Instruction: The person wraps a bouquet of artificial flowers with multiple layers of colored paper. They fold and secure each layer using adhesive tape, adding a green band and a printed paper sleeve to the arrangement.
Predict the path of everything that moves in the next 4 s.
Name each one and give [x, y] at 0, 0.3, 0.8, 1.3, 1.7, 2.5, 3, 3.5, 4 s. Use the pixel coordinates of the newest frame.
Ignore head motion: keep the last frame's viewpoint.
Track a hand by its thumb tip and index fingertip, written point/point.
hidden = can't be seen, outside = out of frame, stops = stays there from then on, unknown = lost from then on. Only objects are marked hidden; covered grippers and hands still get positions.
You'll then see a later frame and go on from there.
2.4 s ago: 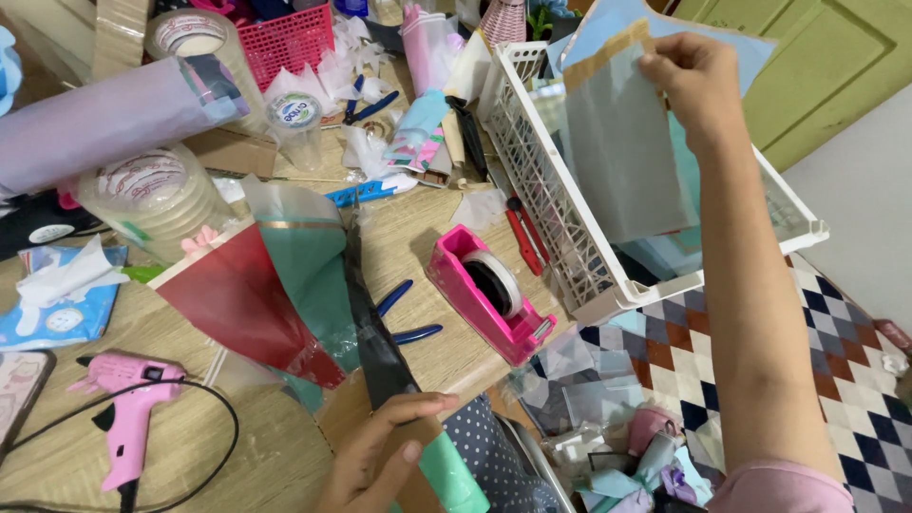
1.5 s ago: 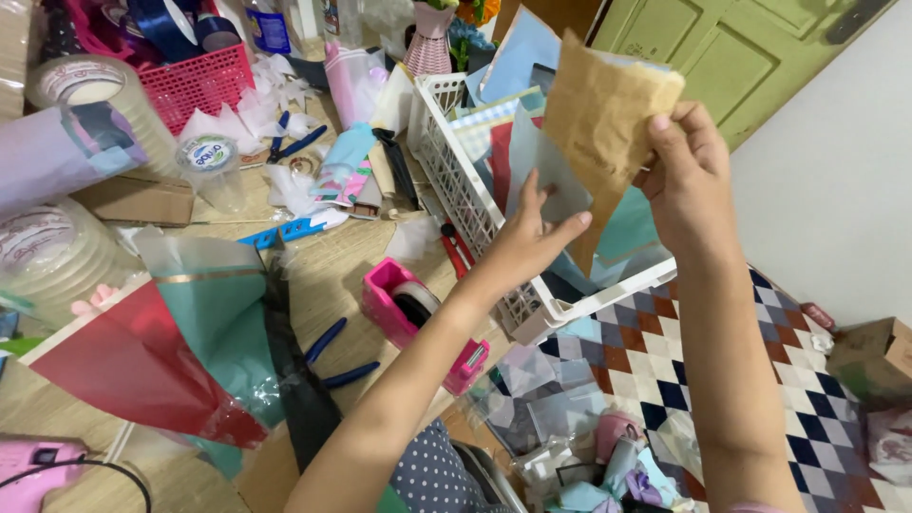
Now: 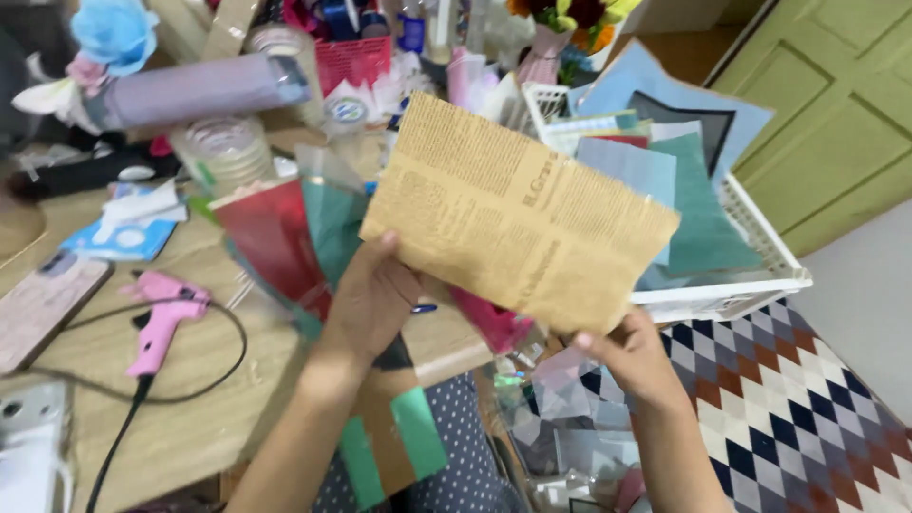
brown newsprint paper: [516, 217] [305, 383] [351, 379] [373, 375] [371, 367] [364, 361] [356, 347] stops
left hand: [394, 230]/[417, 201] [246, 358]/[255, 328] [282, 371]/[287, 351] [326, 359]/[323, 386] [306, 360]/[328, 389] [297, 357]/[308, 303] [356, 352]/[340, 310] [358, 349]/[343, 310] [356, 341]/[327, 304]
right hand: [579, 342]/[578, 293] [499, 388]/[477, 367] [411, 372]/[417, 331] [421, 349]/[423, 319] [425, 335]/[416, 308] [424, 339]/[400, 291] [354, 351]/[366, 293] [348, 346]/[367, 286] [356, 333]/[369, 278]

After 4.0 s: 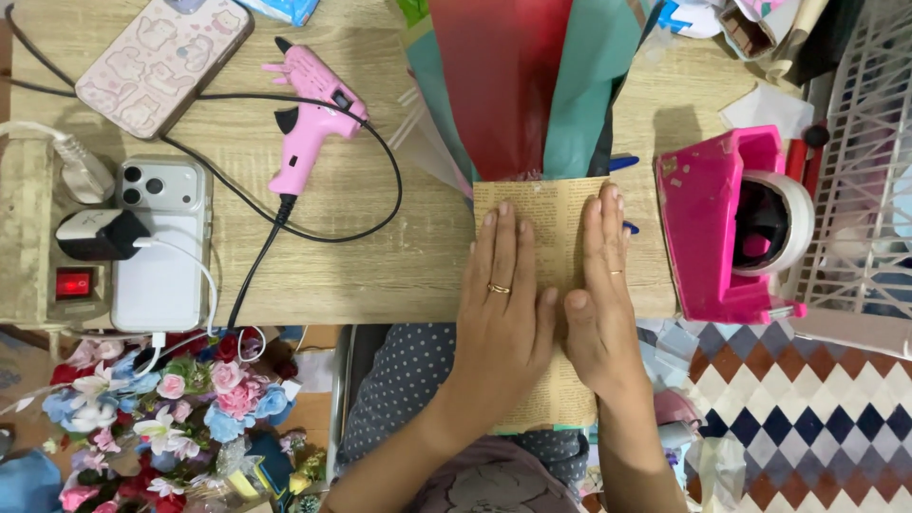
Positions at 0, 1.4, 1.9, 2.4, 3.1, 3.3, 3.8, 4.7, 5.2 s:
brown newsprint paper: [553, 292] [551, 316] [606, 420] [556, 312] [542, 334] [542, 319] [541, 312] stops
left hand: [550, 287]/[528, 222] [536, 290]/[518, 228] [580, 400]/[636, 366] [481, 338]/[472, 356] [568, 374]/[549, 286] [572, 341]/[537, 258] [537, 323]/[523, 252] [545, 348]/[519, 280] [544, 360]/[512, 290]
right hand: [572, 296]/[591, 198] [600, 284]/[630, 224] [638, 364]/[623, 347] [601, 333]/[622, 277] [520, 317]/[516, 243] [536, 303]/[541, 232] [561, 303]/[593, 238] [558, 306]/[602, 244] [563, 310]/[602, 250]

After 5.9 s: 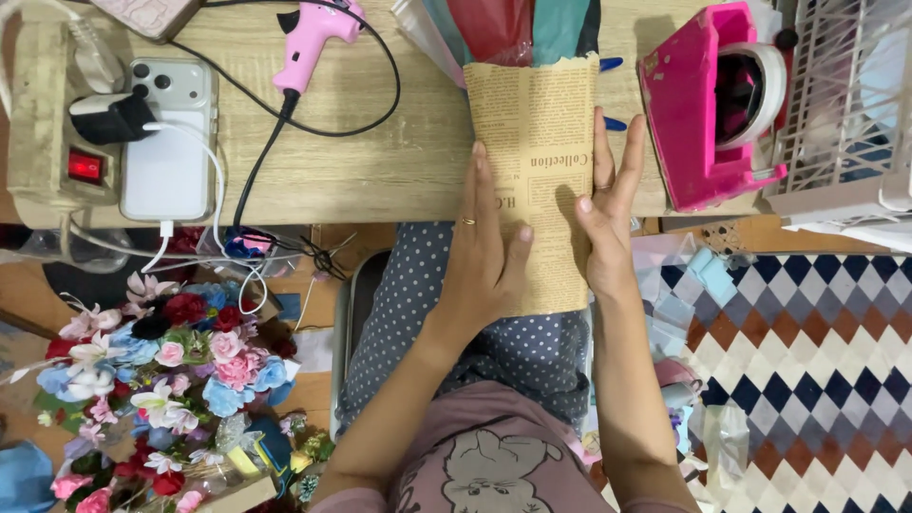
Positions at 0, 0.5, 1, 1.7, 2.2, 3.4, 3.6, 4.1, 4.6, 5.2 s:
brown newsprint paper: [534, 182] [530, 221] [535, 281] [502, 265] [500, 252] [496, 251] [494, 260] [477, 277] [486, 272] [485, 278]
bouquet wrapped in colored paper: [530, 46] [531, 68] [562, 151] [538, 160] [550, 143] [553, 132] [547, 136] [514, 126] [530, 134] [522, 128]
left hand: [526, 224]/[485, 156] [507, 262]/[465, 187] [502, 287]/[461, 206] [535, 277]/[444, 183] [526, 261]/[446, 165] [509, 278]/[450, 162] [509, 279]/[452, 158] [490, 288]/[440, 152] [509, 281]/[439, 149] [493, 280]/[432, 160]
right hand: [578, 194]/[640, 117] [567, 240]/[629, 152] [519, 331]/[619, 256] [552, 310]/[626, 262] [544, 301]/[612, 265] [510, 310]/[562, 239] [506, 317]/[561, 240] [480, 337]/[540, 242] [482, 323]/[563, 231] [490, 318]/[554, 229]

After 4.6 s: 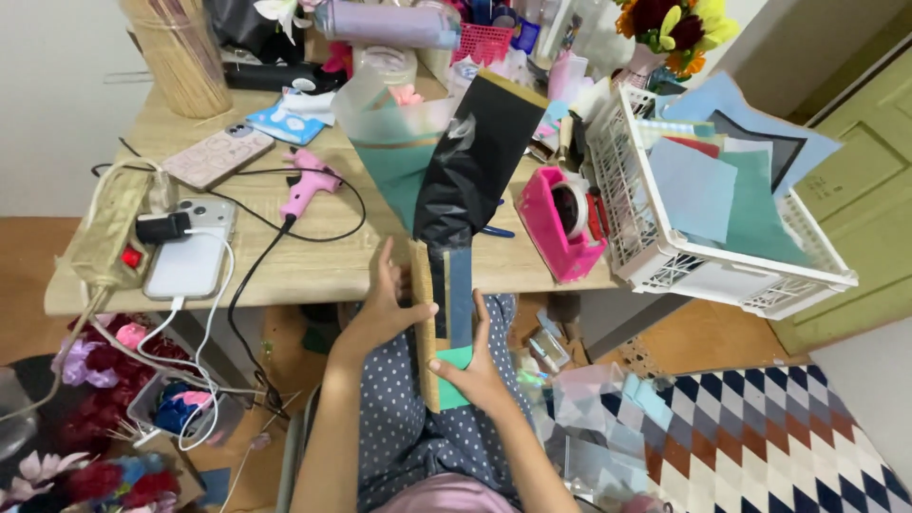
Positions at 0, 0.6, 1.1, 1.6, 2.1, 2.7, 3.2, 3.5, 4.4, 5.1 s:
right hand: [425, 367]/[477, 291] [432, 361]/[471, 293] [431, 364]/[472, 296] [430, 367]/[473, 295] [443, 368]/[463, 309] [444, 368]/[459, 309] [430, 399]/[476, 311] [433, 413]/[476, 318] [587, 228]/[587, 246] [611, 267]/[617, 264]

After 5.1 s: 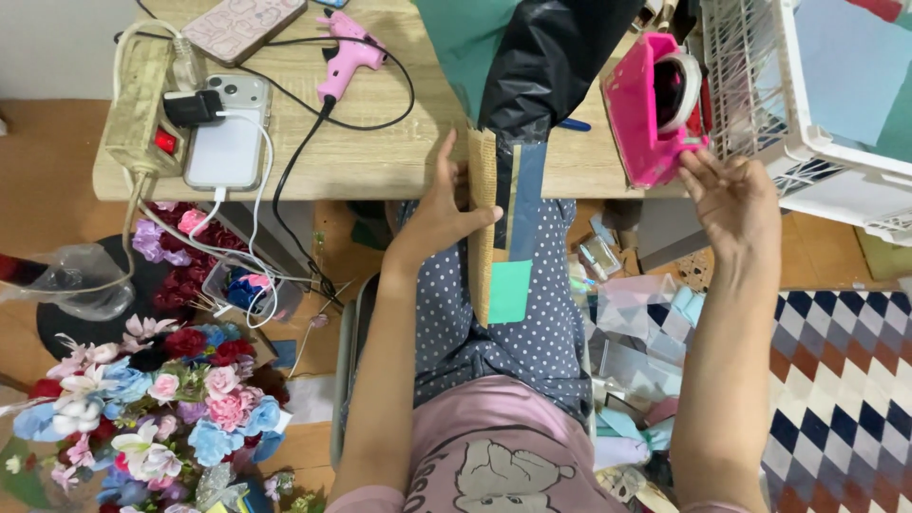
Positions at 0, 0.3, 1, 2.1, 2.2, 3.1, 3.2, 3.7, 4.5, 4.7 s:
brown newsprint paper: [483, 228] [479, 227] [483, 228] [499, 215] [505, 209] [493, 194] [492, 191] [491, 189] [500, 201] [499, 203]
bouquet wrapped in colored paper: [513, 121] [514, 124] [515, 121] [483, 100] [472, 99] [449, 102] stops
piece of clear tape: hidden hidden [674, 176] [630, 215] [599, 219] [524, 196] [524, 194] [522, 192] [540, 216] [539, 217]
left hand: [501, 207]/[449, 129] [501, 215]/[451, 131] [502, 216]/[451, 134] [505, 184]/[428, 130] [509, 180]/[420, 132] [510, 172]/[414, 147] [510, 174]/[413, 147] [512, 177]/[406, 150] [519, 179]/[402, 143] [522, 180]/[404, 143]
right hand: [721, 172]/[731, 169] [697, 194]/[705, 203] [683, 168]/[691, 175] [646, 217]/[648, 229] [614, 223]/[617, 230] [524, 201]/[530, 208] [524, 200]/[530, 208] [522, 201]/[531, 211] [535, 230]/[560, 221] [533, 230]/[560, 226]

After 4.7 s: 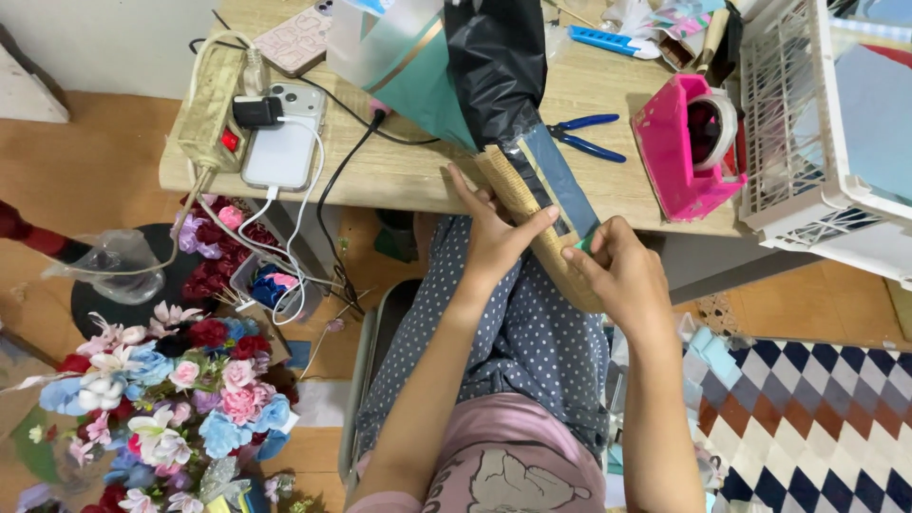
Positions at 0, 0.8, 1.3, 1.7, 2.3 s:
right hand: [566, 257]/[593, 256] [567, 223]/[611, 218] [600, 254]/[630, 242] [740, 164]/[735, 174] [746, 197]/[739, 192]

